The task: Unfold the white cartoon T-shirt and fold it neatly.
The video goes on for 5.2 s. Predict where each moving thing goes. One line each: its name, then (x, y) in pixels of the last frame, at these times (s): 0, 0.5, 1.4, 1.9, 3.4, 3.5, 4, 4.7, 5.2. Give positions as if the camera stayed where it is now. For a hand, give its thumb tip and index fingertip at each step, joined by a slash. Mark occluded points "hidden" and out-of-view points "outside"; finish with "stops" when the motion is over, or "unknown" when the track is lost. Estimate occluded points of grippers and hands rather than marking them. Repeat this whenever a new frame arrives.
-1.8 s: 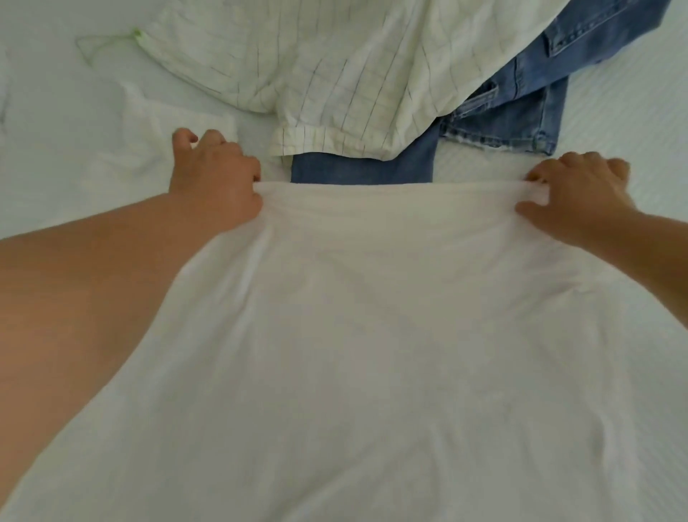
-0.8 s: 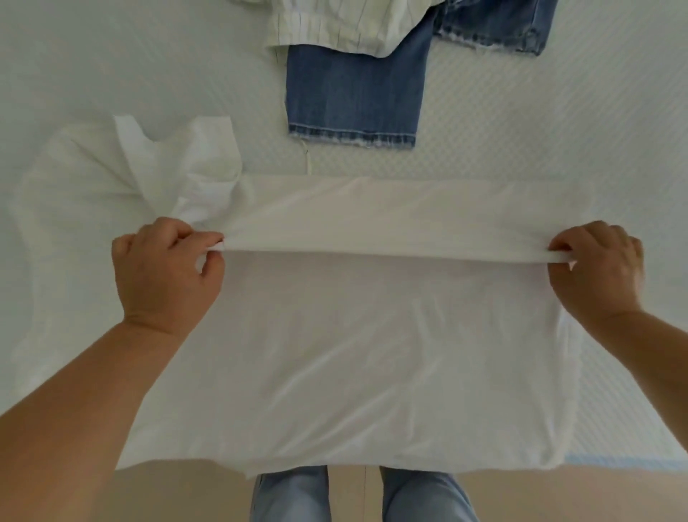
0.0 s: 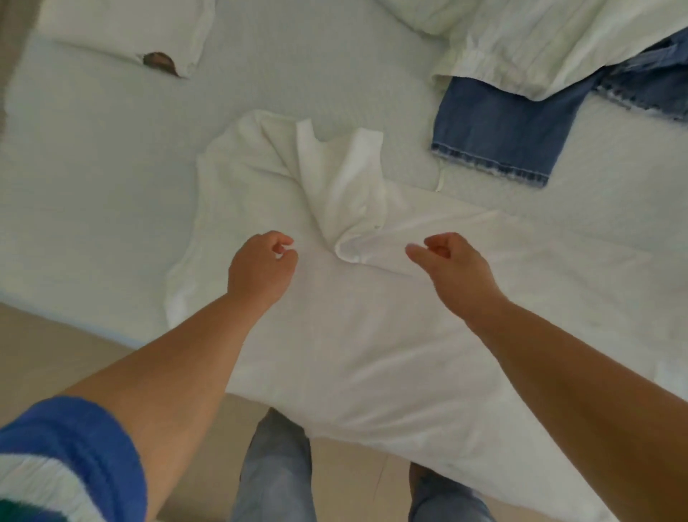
white cartoon T-shirt: (398, 317) (317, 291) (363, 295) (358, 297) (362, 285) (359, 289) (378, 296) (359, 299) (367, 299)
left hand: (286, 247)/(289, 238) (249, 197)/(259, 220) (255, 285)/(256, 291) (241, 247)/(231, 259) (245, 261)/(235, 266) (253, 285)/(248, 305) (254, 283)/(256, 289) (257, 213)/(261, 219) (248, 218)/(235, 203)
right hand: (403, 242)/(419, 236) (313, 180)/(327, 186) (298, 312)/(295, 318) (280, 316)/(277, 289) (331, 271)/(336, 285) (321, 270)/(328, 288) (327, 275)/(326, 276) (358, 245)/(358, 246) (354, 231)/(387, 228)

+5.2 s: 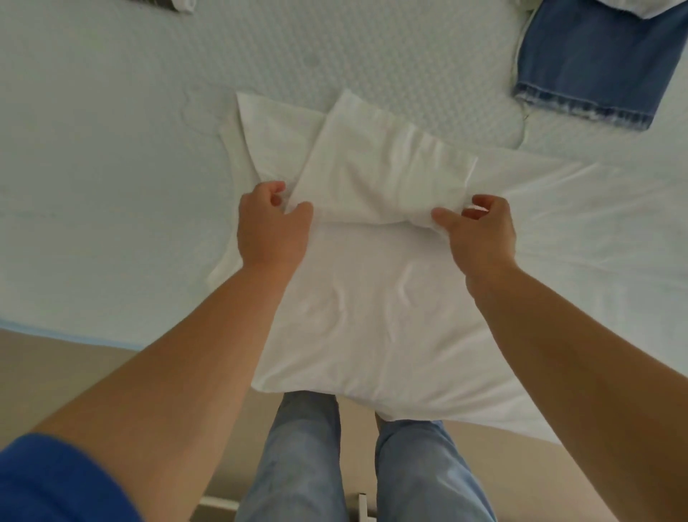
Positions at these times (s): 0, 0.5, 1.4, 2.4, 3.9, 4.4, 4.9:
white cartoon T-shirt: (457, 280) (456, 278) (457, 282) (441, 294) (490, 261) (491, 251) (462, 255)
left hand: (304, 199)/(281, 182) (309, 197)/(297, 204) (360, 217)/(348, 163) (261, 373)/(261, 372) (306, 258)/(315, 256) (312, 254)/(310, 255) (262, 315)/(246, 313)
right hand: (435, 204)/(467, 195) (447, 202)/(446, 212) (399, 220)/(420, 168) (400, 429)/(417, 412) (421, 281)/(423, 282) (412, 289)/(415, 273) (409, 359)/(425, 333)

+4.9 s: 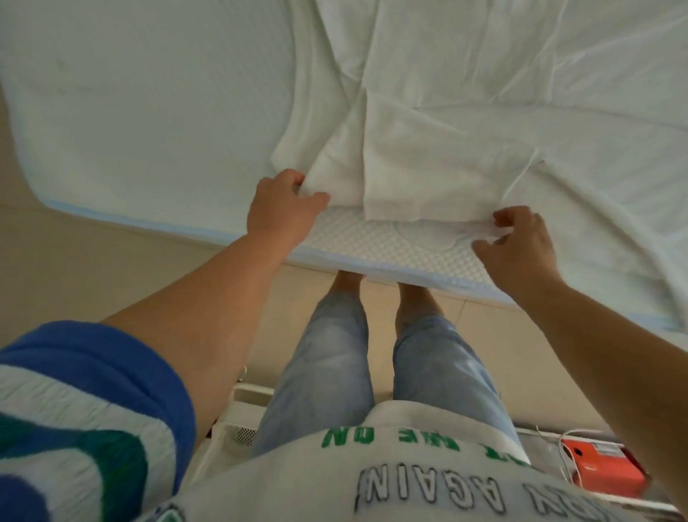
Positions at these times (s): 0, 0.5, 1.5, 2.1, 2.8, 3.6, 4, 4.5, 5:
white cartoon T-shirt: (548, 118) (540, 129) (639, 130) (654, 124) (680, 133) outside outside outside outside
left hand: (329, 190)/(311, 191) (302, 180)/(289, 195) (587, 207)/(590, 191) (628, 154)/(607, 163) outside/(674, 176) outside outside outside outside
right hand: (476, 236)/(493, 212) (492, 233)/(491, 223) outside outside outside outside outside outside outside

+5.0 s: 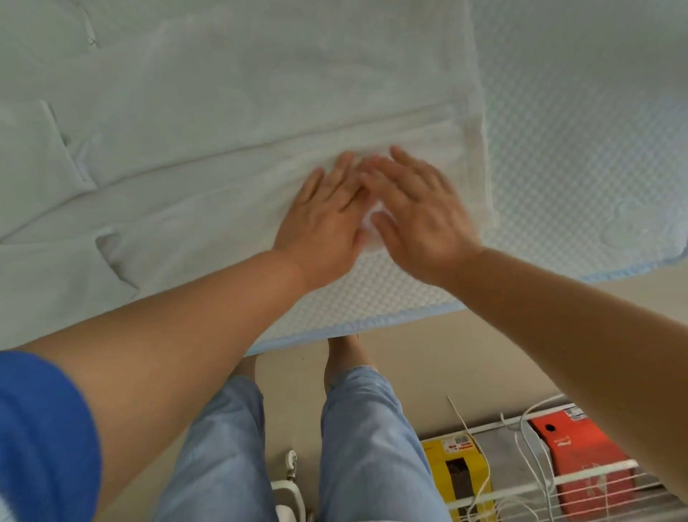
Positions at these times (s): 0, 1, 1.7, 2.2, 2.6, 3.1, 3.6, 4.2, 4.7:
white cartoon T-shirt: (167, 183) (107, 190) (11, 209) (9, 217) outside outside outside (86, 208) (99, 194)
left hand: (365, 222)/(374, 169) (66, 264)/(51, 234) outside outside outside outside outside outside (52, 226)/(55, 219)
right hand: (378, 204)/(374, 163) (142, 244)/(145, 205) (42, 212)/(74, 201) (70, 224)/(80, 204) (63, 295)/(46, 247) (24, 321)/(7, 269) outside (77, 251)/(85, 231) (120, 216)/(125, 213)

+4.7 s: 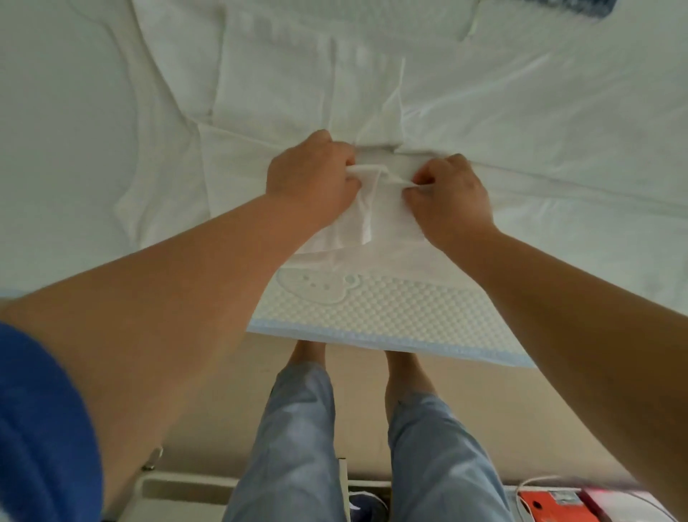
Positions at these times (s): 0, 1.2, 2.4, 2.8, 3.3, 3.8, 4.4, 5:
white cartoon T-shirt: (451, 167) (428, 164) (428, 164) (428, 164) (452, 175) (447, 172) (447, 172) (453, 170)
left hand: (356, 169)/(348, 162) (345, 120)/(338, 59) (240, 72)/(218, 16) (456, 214)/(457, 154) (481, 174)/(491, 159) (540, 156)/(514, 143) (529, 185)/(520, 66) (568, 148)/(552, 109)
right hand: (412, 186)/(414, 185) (349, 123)/(346, 76) (279, 99)/(301, 47) (548, 259)/(569, 236) outside outside outside outside

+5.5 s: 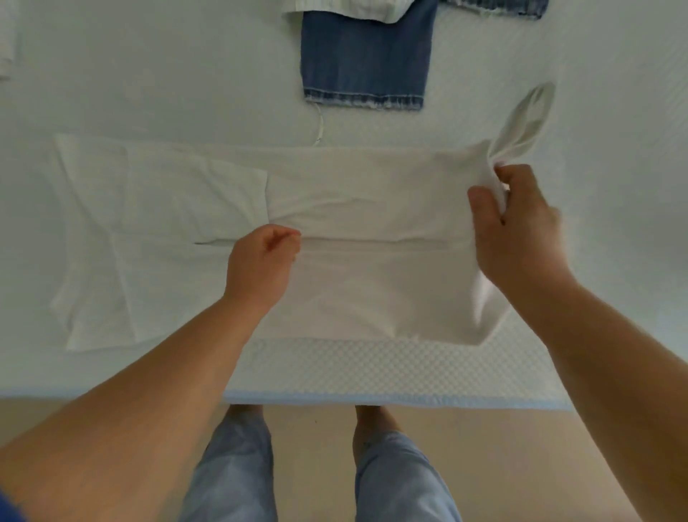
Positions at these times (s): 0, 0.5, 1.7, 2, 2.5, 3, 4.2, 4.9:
white cartoon T-shirt: (306, 242) (232, 237) (230, 236) (233, 239) (239, 238) stops
left hand: (293, 232)/(299, 239) (248, 202)/(255, 236) (257, 241)/(235, 227) (253, 256)/(236, 243) (270, 285)/(237, 269) (238, 315)/(234, 304) (303, 206)/(278, 158) (259, 230)/(263, 218)
right hand: (470, 181)/(478, 167) (225, 253)/(231, 229) (352, 324)/(361, 302) (375, 230)/(391, 232) (387, 263)/(414, 253) (396, 303)/(410, 288) (375, 254)/(409, 214) (338, 244)/(348, 233)

